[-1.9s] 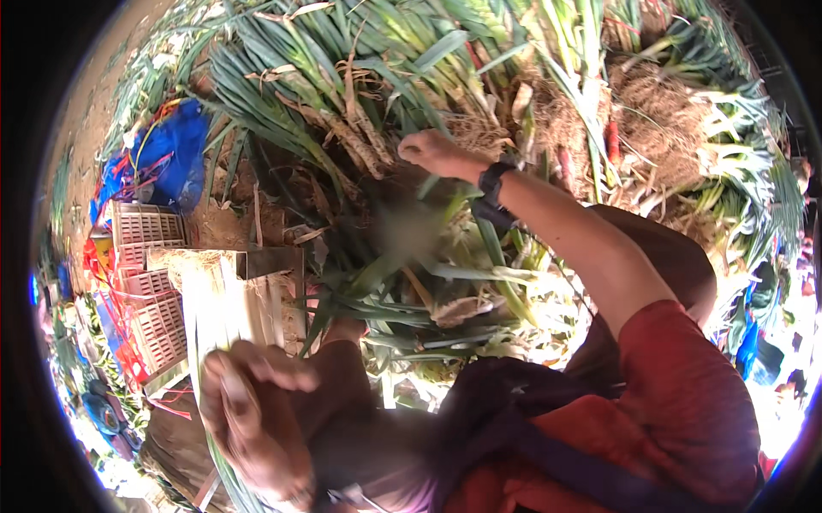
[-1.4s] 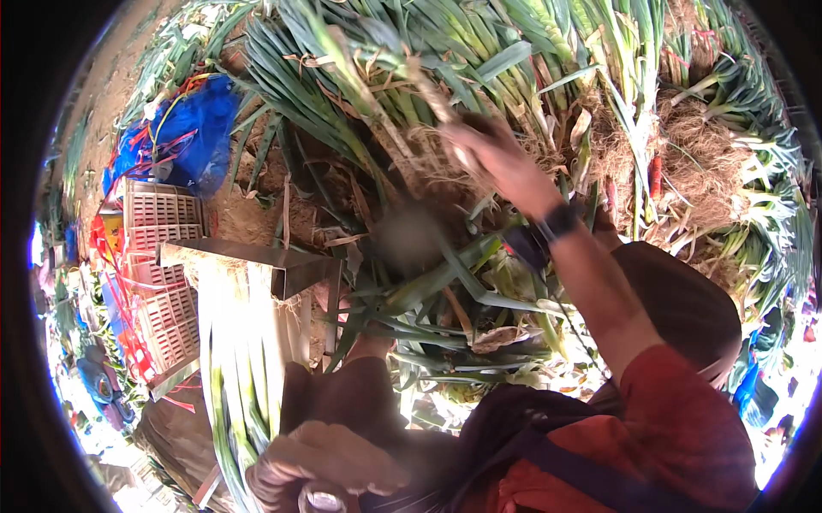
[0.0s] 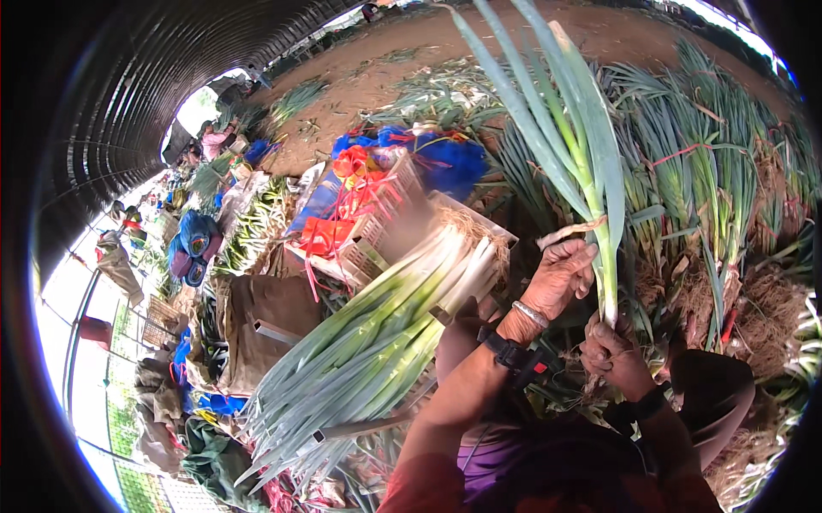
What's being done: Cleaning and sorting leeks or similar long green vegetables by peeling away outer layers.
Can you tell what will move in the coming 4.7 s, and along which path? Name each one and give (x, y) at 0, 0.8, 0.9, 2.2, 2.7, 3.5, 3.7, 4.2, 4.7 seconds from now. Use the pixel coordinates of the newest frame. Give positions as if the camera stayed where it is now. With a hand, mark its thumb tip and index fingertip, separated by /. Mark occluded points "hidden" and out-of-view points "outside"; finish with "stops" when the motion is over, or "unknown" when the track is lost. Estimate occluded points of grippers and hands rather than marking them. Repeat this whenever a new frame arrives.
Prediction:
long green leek: (601, 237) (562, 249) (562, 249) (572, 266) (561, 264) (478, 230) (497, 234) (479, 251) (440, 224)
left hand: (592, 252)/(591, 257) (571, 247)/(573, 241) (572, 248)/(572, 241) (585, 246)/(584, 252) (567, 233)/(566, 242) (445, 195)/(459, 196) (454, 198)/(473, 200) (413, 209)/(459, 210) (417, 218)/(467, 191)
right hand: (599, 325)/(598, 328) (582, 331)/(577, 318) (587, 323)/(581, 306) (580, 317)/(588, 299) (563, 350)/(564, 339) (610, 322)/(605, 311) (570, 301)/(567, 296) (559, 305)/(559, 301) (561, 306)/(559, 298)

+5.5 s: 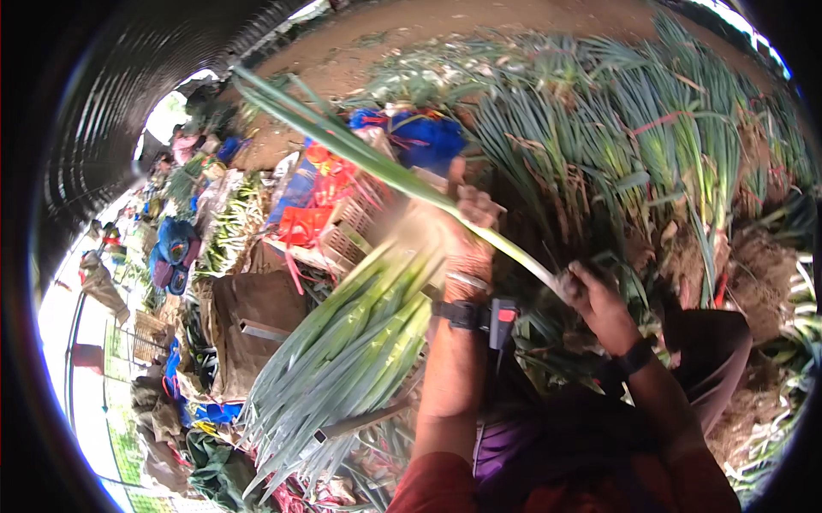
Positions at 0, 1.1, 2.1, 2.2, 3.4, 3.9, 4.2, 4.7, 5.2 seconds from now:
long green leek: (443, 203) (477, 225) (447, 224) (448, 225) (471, 233) (466, 236) (464, 241) (490, 230) (429, 221)
left hand: (413, 187)/(455, 166) (405, 179)/(449, 165) (366, 201)/(398, 195) (371, 202)/(400, 195) (398, 179)/(438, 173) (391, 180)/(440, 172) (397, 174)/(436, 175) (460, 184)/(464, 188) (396, 181)/(405, 189)
right hand: (575, 269)/(569, 270) (564, 281)/(569, 267) (630, 296)/(629, 279) (639, 293)/(638, 277) (565, 313)/(566, 305) (562, 308)/(561, 306) (565, 330)/(558, 325) (533, 339)/(517, 327) (616, 371)/(607, 365)

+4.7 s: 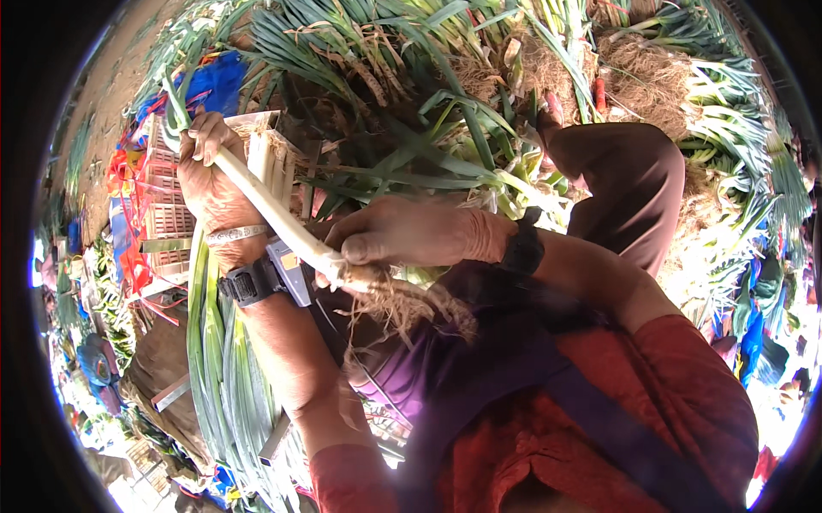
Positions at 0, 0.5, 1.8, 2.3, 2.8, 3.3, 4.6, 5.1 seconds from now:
long green leek: (225, 160) (185, 190) (200, 173) (232, 163) (254, 173) (284, 153) (308, 108) (312, 112)
long green leek: hidden hidden hidden hidden hidden (456, 34) (415, 40) (356, 55)
left hand: (185, 128)/(189, 130) (130, 179)/(143, 179) (120, 182)/(137, 143) (143, 136)/(161, 125) (200, 125)/(209, 124) (233, 107)/(248, 113) (324, 74)/(333, 76) (318, 66)/(324, 72)
right hand: (348, 265)/(327, 254) (499, 243)/(484, 235) (445, 175)/(439, 168) (423, 200)/(426, 197) (480, 76)/(483, 78) (471, 63)/(481, 66) (453, 132)/(437, 135) (405, 123)/(400, 131)

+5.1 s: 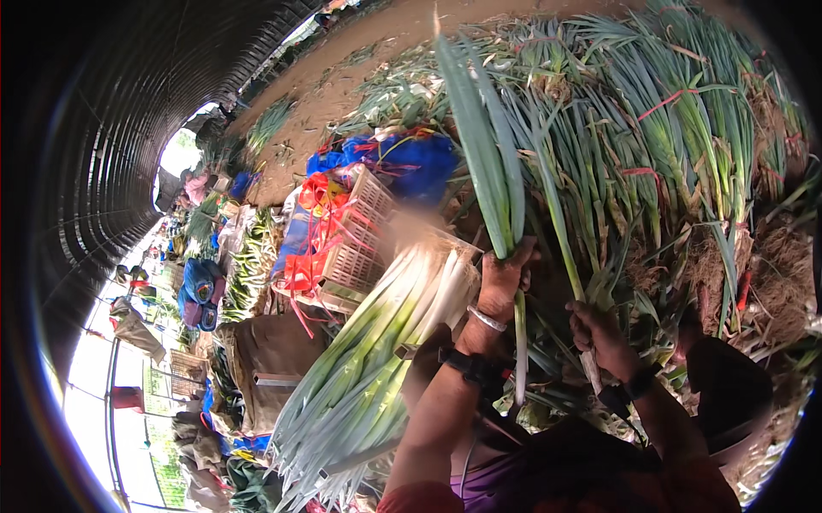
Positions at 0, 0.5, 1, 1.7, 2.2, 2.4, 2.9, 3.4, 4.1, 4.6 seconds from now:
long green leek: (514, 276) (510, 287) (437, 228) (406, 274) (464, 297) (478, 313) (468, 304) (462, 284) (479, 275) (450, 269)
long green leek: (560, 231) (536, 263) (512, 271) (417, 239) (479, 261) (506, 259) (475, 240) (484, 250) (491, 253) (457, 259)
left hand: (530, 241)/(532, 243) (536, 271)/(532, 247) (506, 257)/(505, 251) (386, 247)/(360, 230) (467, 252)/(449, 229) (502, 259)/(495, 250) (464, 232)/(452, 217) (456, 223)/(441, 210) (475, 231)/(449, 196) (435, 221)/(423, 199)
right hand: (577, 310)/(571, 312) (562, 355)/(555, 342) (594, 292)/(579, 296) (647, 311)/(650, 321) (519, 263)/(526, 247) (522, 227)/(516, 246) (619, 351)/(622, 353) (619, 333)/(629, 315) (555, 351)/(556, 334) (566, 386)/(561, 369)

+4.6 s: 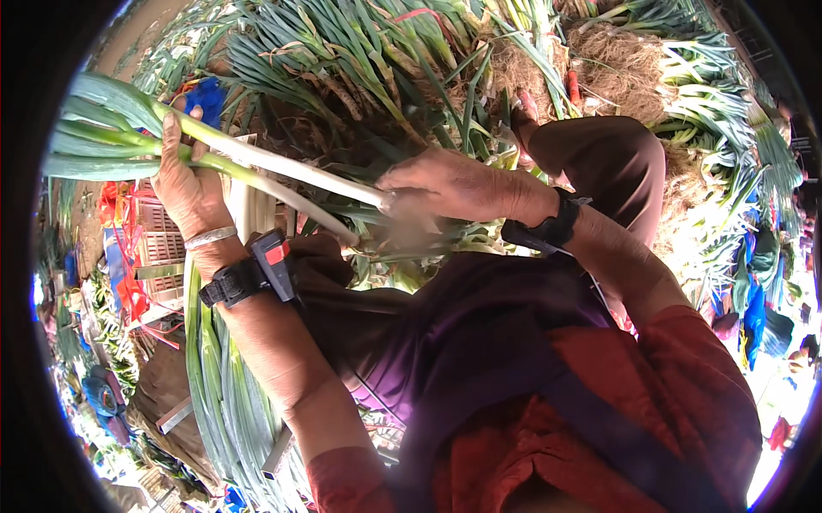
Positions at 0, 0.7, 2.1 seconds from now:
long green leek: (212, 160) (201, 180) (191, 182)
long green leek: (199, 131) (194, 159) (161, 163)
left hand: (173, 115)/(163, 108) (160, 143)/(162, 133) (136, 167)/(135, 153)
right hand: (398, 207)/(382, 193) (417, 232)/(403, 214) (321, 148)/(325, 157)

